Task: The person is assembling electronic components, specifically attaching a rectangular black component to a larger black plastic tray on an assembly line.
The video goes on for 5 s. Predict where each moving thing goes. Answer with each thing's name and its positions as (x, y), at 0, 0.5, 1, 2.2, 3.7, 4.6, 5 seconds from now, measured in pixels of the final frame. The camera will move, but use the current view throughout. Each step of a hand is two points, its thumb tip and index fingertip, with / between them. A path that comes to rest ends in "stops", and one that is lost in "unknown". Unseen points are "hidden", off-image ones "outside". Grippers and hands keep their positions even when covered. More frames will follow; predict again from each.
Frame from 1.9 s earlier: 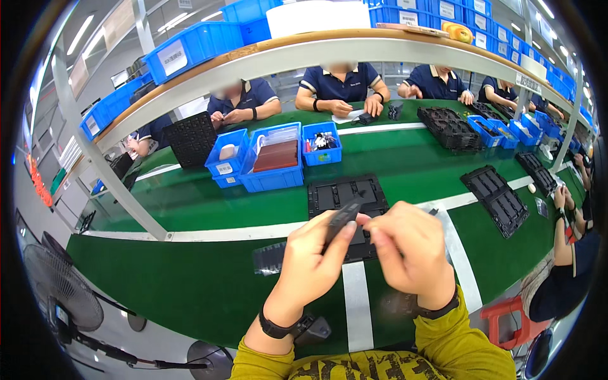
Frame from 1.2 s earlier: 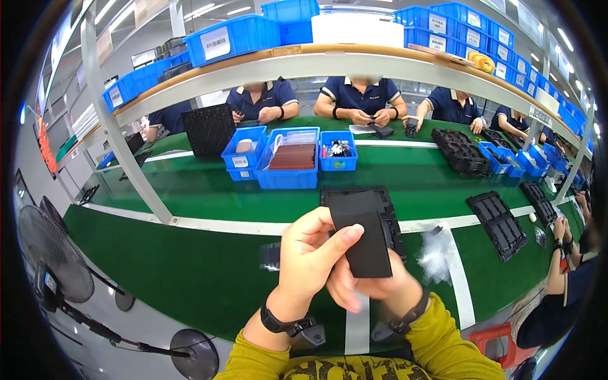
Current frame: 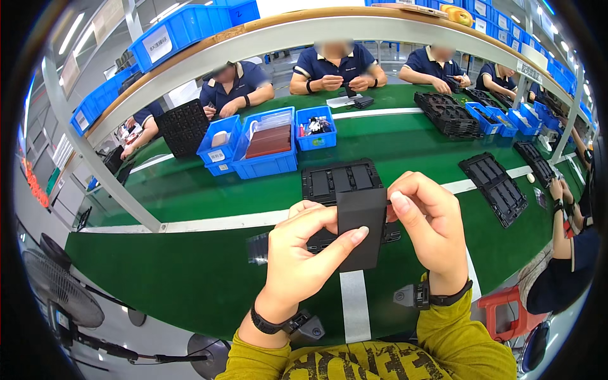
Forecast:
flat black rectangular battery: (361, 229) (352, 217) (356, 209) (354, 213) (337, 214) (348, 228) (334, 237)
left hand: (360, 236)/(355, 212) (339, 205)/(341, 184) (343, 203)/(351, 177) (362, 240)/(352, 180) (321, 205)/(329, 159) (339, 228)/(345, 211) (335, 235)/(350, 195)
right hand: (391, 199)/(390, 203) (391, 215)/(390, 216) (375, 224)/(378, 220) (376, 243)/(380, 238) (353, 234)/(342, 207) (357, 226)/(357, 216) (345, 232)/(344, 225)

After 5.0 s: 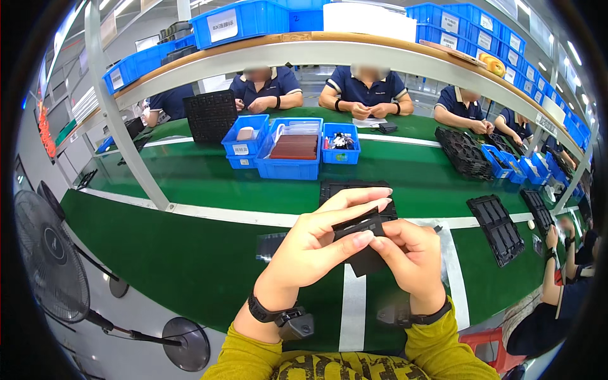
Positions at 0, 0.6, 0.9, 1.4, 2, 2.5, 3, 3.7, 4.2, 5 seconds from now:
flat black rectangular battery: (363, 243) (369, 246) (372, 243) (368, 255) (373, 247) (369, 247) (352, 270) (363, 252) (339, 228) (339, 230)
left hand: (370, 240)/(387, 208) (354, 232)/(370, 211) (361, 228)/(357, 212) (359, 258)/(377, 211) (349, 217)/(348, 176) (362, 228)/(343, 177) (358, 256)/(354, 205) (334, 256)/(310, 245) (278, 238)/(273, 227) (297, 247)/(290, 222)
right hand: (371, 242)/(371, 235) (372, 243)/(373, 236) (377, 236)/(378, 227) (375, 245)/(372, 238) (381, 239)/(378, 231) (375, 238)/(376, 228) (364, 249)/(335, 249) (368, 267)/(367, 260) (344, 231)/(346, 229) (365, 257)/(363, 253)

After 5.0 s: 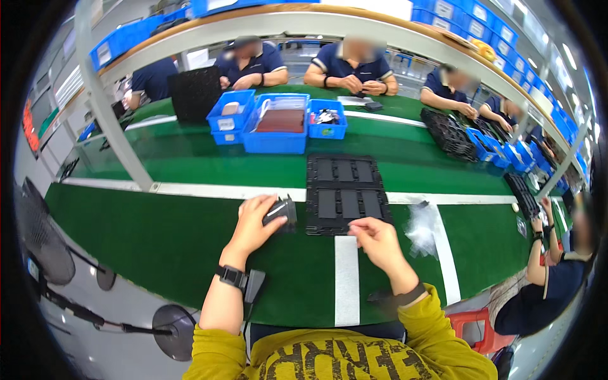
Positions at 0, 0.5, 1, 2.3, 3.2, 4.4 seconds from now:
black wrap label on clear film: (280, 214) (334, 240) (338, 247) (336, 271) stops
flat black rectangular battery: (350, 203) (350, 203) (350, 203) (351, 201) (351, 236) (349, 247)
left hand: (283, 221)/(276, 197) (336, 256)/(339, 222) (340, 265)/(340, 229) (337, 282)/(335, 253) (349, 228)/(360, 228) (323, 219)/(353, 224)
right hand: (352, 229)/(350, 226) (345, 233)/(343, 229) (355, 240)/(350, 237) (356, 213)/(371, 206) (348, 252)/(374, 209) (348, 258)/(363, 218)

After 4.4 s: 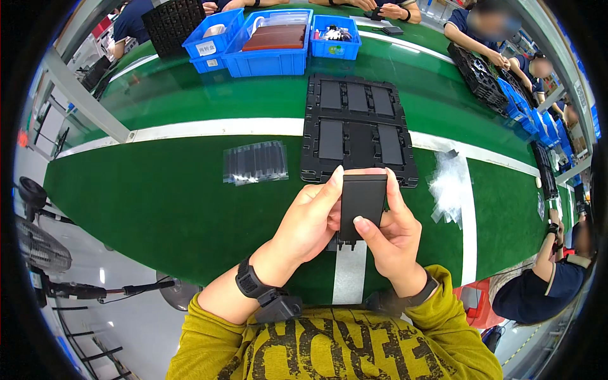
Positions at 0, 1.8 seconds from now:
left hand: (328, 165)/(369, 173) (333, 179)/(350, 178)
right hand: (359, 223)/(385, 169) (385, 219)/(340, 209)

